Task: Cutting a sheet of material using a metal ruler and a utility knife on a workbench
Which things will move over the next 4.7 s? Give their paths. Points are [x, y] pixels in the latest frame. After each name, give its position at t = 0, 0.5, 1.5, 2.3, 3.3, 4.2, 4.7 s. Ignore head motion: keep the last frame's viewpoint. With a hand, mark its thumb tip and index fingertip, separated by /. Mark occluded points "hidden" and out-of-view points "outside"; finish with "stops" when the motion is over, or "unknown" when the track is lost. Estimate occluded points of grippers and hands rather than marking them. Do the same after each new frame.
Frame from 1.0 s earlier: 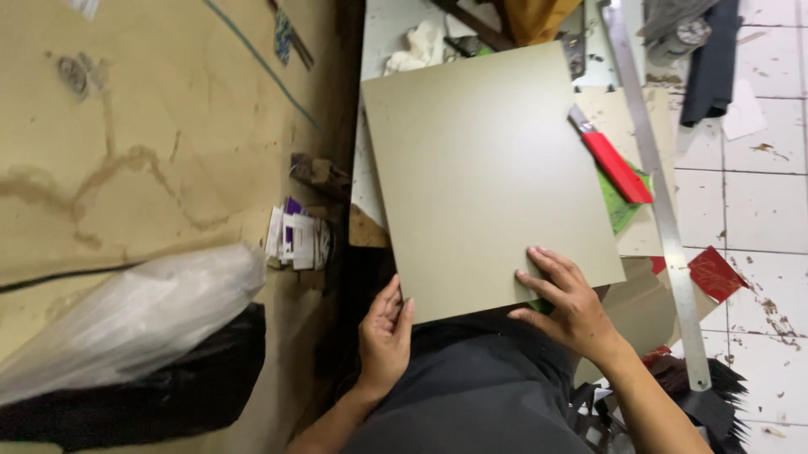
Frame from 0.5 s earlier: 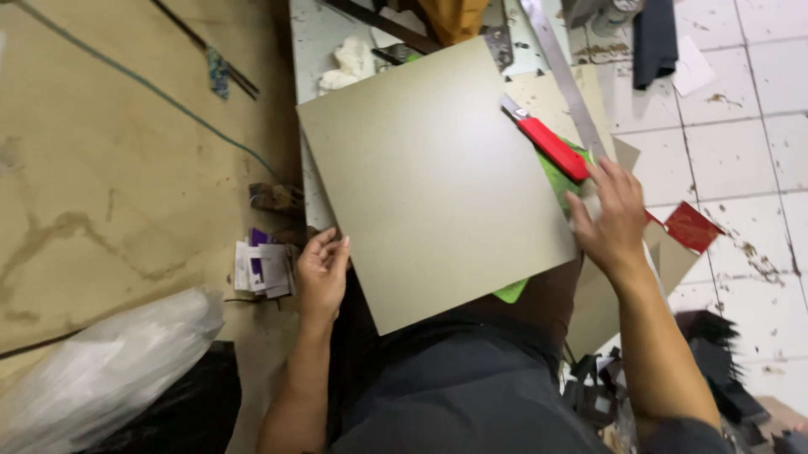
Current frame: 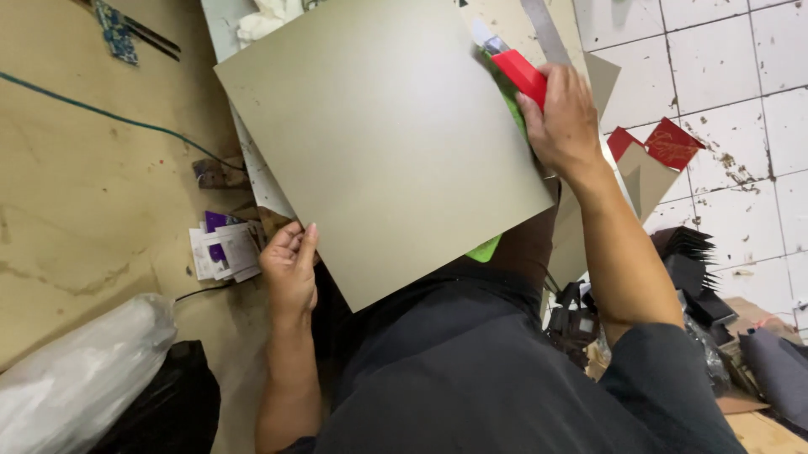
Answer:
square grey-beige sheet: [385, 132] [389, 136] [402, 140] [405, 139] [397, 134] [404, 131] [404, 131]
red utility knife: [518, 72] [532, 117] [571, 162] [588, 159] [630, 299] [492, 267] [492, 266]
long steel ruler: [583, 107] [583, 107] [583, 107] [583, 107] [573, 159] [398, 82] [397, 77]
left hand: [313, 228]/[311, 226] [322, 228]/[320, 223] [236, 67]/[212, 71] [233, 65]/[205, 66] [393, 127]/[361, 49] [396, 133]/[349, 35] [396, 133]/[355, 44]
right hand: [520, 95]/[540, 78] [525, 142]/[549, 122] [552, 180]/[570, 181] [567, 177]/[582, 177] [595, 309]/[618, 270] [481, 282]/[491, 241] [481, 282]/[491, 240]

